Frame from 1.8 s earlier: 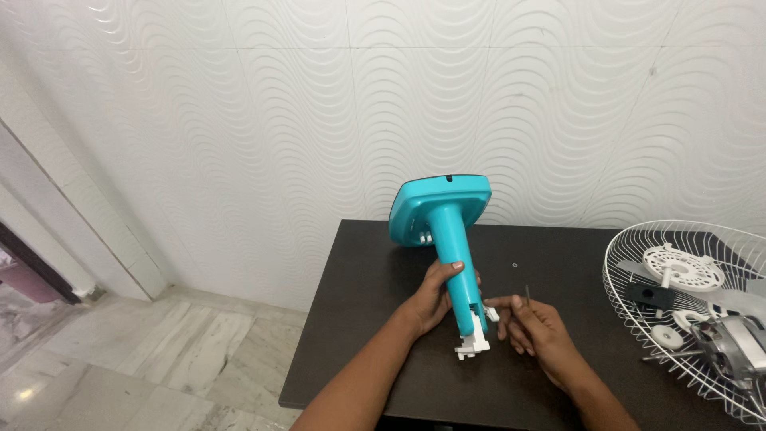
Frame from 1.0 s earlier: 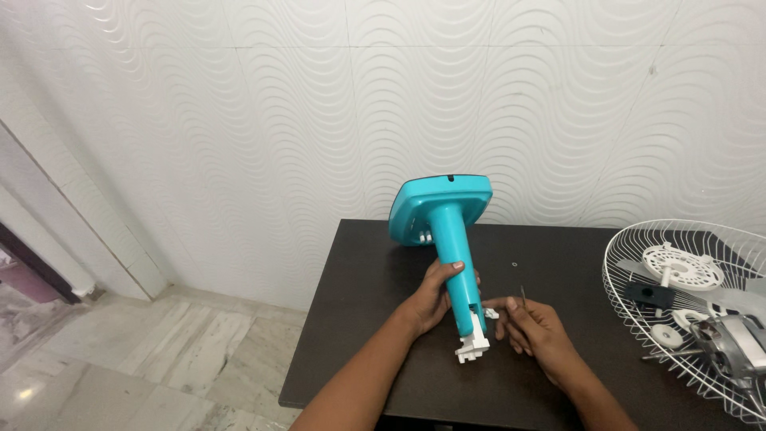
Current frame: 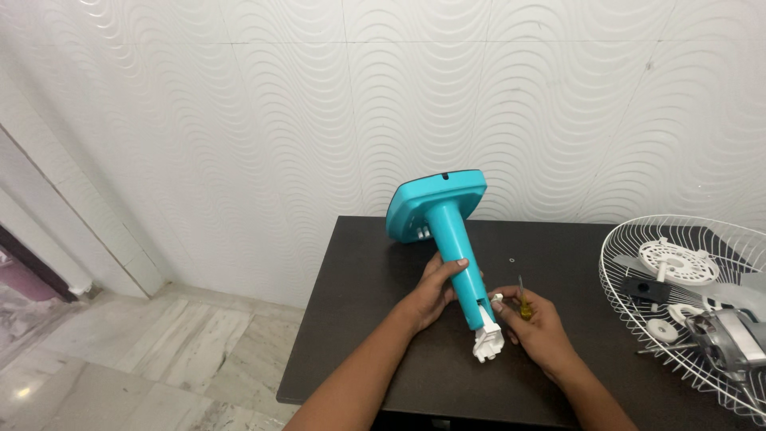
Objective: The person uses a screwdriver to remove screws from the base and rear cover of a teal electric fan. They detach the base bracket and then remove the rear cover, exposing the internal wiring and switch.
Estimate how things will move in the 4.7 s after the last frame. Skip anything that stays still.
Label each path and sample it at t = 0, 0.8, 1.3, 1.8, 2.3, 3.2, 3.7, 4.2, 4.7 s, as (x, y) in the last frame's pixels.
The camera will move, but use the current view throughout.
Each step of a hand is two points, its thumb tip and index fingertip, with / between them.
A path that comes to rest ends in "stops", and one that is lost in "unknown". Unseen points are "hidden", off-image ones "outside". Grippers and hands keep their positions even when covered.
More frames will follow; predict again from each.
yellow-handled screwdriver: (524, 305) (523, 302) (517, 310) (515, 310) (508, 294) (516, 299) stops
white wing-head bolt: (497, 299) (496, 301) (481, 305) stops
left hand: (467, 261)/(467, 251) (468, 262)/(469, 250) (456, 254)/(464, 252) (454, 251)/(465, 253) stops
right hand: (495, 306)/(487, 300) (496, 299)/(490, 289) (483, 322)/(478, 296) (490, 309)/(479, 303) (491, 286)/(489, 318) (505, 296)/(481, 301) stops

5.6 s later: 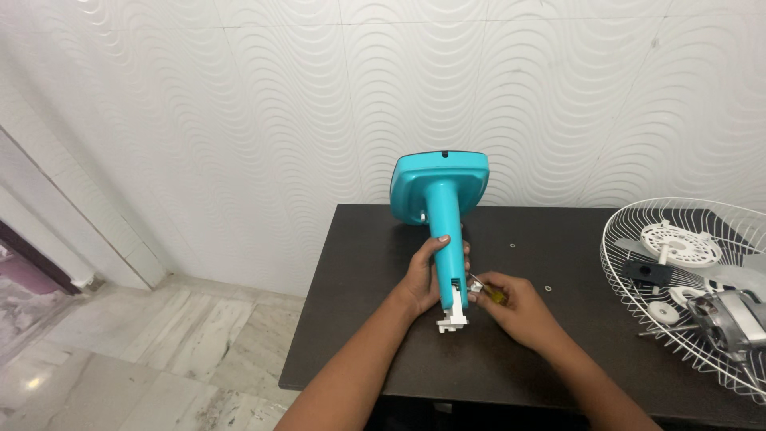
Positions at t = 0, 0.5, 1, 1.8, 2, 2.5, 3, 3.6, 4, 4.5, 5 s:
teal fan base with stand: (443, 211) (440, 208) (445, 212) (457, 217) stops
yellow-handled screwdriver: (492, 292) (491, 291) (507, 301) (507, 305) (506, 305) (506, 305) (504, 306) (499, 309) (493, 300) (491, 310) (497, 308)
white wing-head bolt: (475, 287) (476, 284) (473, 293) (479, 298) (483, 299) (482, 297) (479, 300) (469, 302) (472, 308) (469, 300) (469, 300)
left hand: (446, 236)/(460, 227) (444, 235)/(460, 225) (448, 239)/(463, 229) (455, 245)/(473, 238) stops
right hand: (468, 296)/(465, 286) (477, 292)/(475, 312) (474, 304)/(470, 282) (476, 307)/(473, 304) (477, 308)/(475, 300) (477, 304)/(472, 293) (478, 303)/(479, 283) (463, 318)/(465, 286) (478, 297)/(473, 315) (480, 316)/(473, 320) (483, 315)/(471, 309)

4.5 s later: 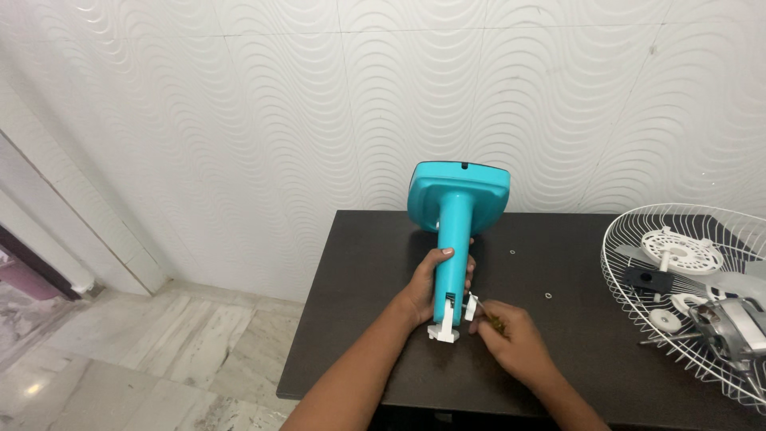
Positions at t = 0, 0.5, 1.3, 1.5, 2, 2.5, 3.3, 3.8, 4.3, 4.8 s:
yellow-handled screwdriver: (492, 318) (498, 316) (509, 318) (514, 326) (503, 299) (498, 304) (489, 308) (487, 304) (465, 293) (460, 300)
white wing-head bolt: (470, 308) (471, 307) (469, 308) (469, 307) (470, 305) (472, 302) (460, 306) (454, 304) (437, 290) (447, 299)
left hand: (450, 249)/(471, 243) (451, 248)/(472, 243) (449, 249)/(472, 243) (449, 248)/(472, 242) (449, 248)/(471, 243) (470, 267)/(446, 236) (450, 317)/(427, 270) (443, 314)/(422, 266) (425, 304)/(412, 253) (424, 299)/(409, 257)
right hand: (481, 324)/(474, 329) (484, 323)/(473, 317) (475, 324)/(476, 313) (487, 320)/(475, 317) (480, 295)/(474, 320) (475, 315)/(477, 308) (456, 311)/(454, 297) (457, 314)/(461, 305) (441, 292)/(438, 313) (454, 301)/(457, 295)

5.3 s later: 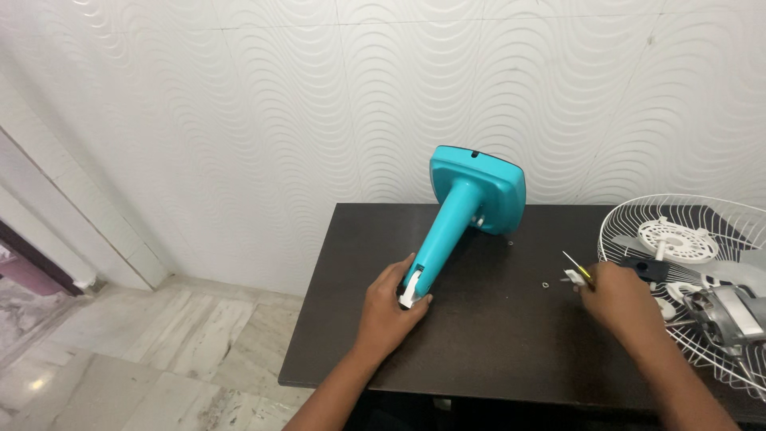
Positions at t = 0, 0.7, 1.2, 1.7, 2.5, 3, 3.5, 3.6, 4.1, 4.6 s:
teal fan base with stand: (462, 206) (468, 207) (469, 207) (477, 209) (477, 209) (475, 211) (491, 217) (483, 220) (423, 222) (403, 228)
yellow-handled screwdriver: (584, 273) (555, 277) (544, 281) (643, 258) (623, 266) (593, 263) (539, 287) (538, 285) (517, 276) (512, 287)
left hand: (430, 297)/(415, 253) (437, 304)/(434, 254) (440, 307)/(436, 257) (451, 324)/(456, 273) (455, 325)/(456, 273) (454, 336)/(465, 279) (458, 307)/(494, 269) (467, 295)/(504, 272) (471, 262)/(492, 244) (451, 242)/(458, 226)
right hand: (577, 286)/(590, 286) (551, 286)/(560, 281) (552, 294)/(559, 288) (640, 272)/(646, 277) (632, 282)/(628, 273) (559, 269)/(563, 263) (511, 296)/(509, 275) (516, 299)/(513, 277) (491, 287)/(501, 272) (503, 285)/(502, 271)

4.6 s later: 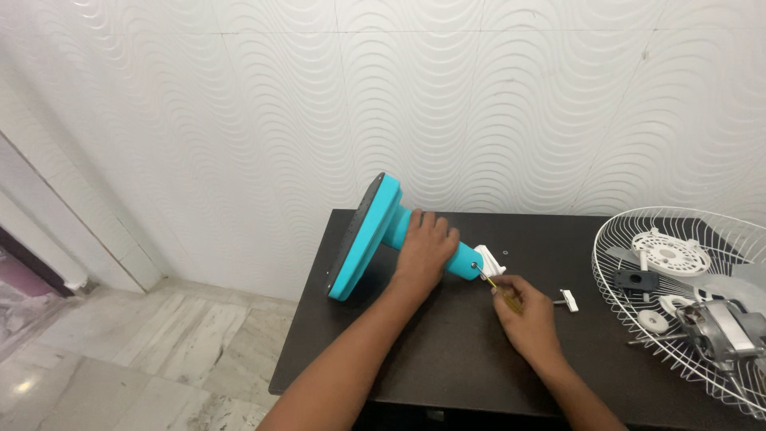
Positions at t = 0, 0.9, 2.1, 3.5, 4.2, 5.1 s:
left hand: (443, 248)/(450, 232) (457, 254)/(463, 236) stops

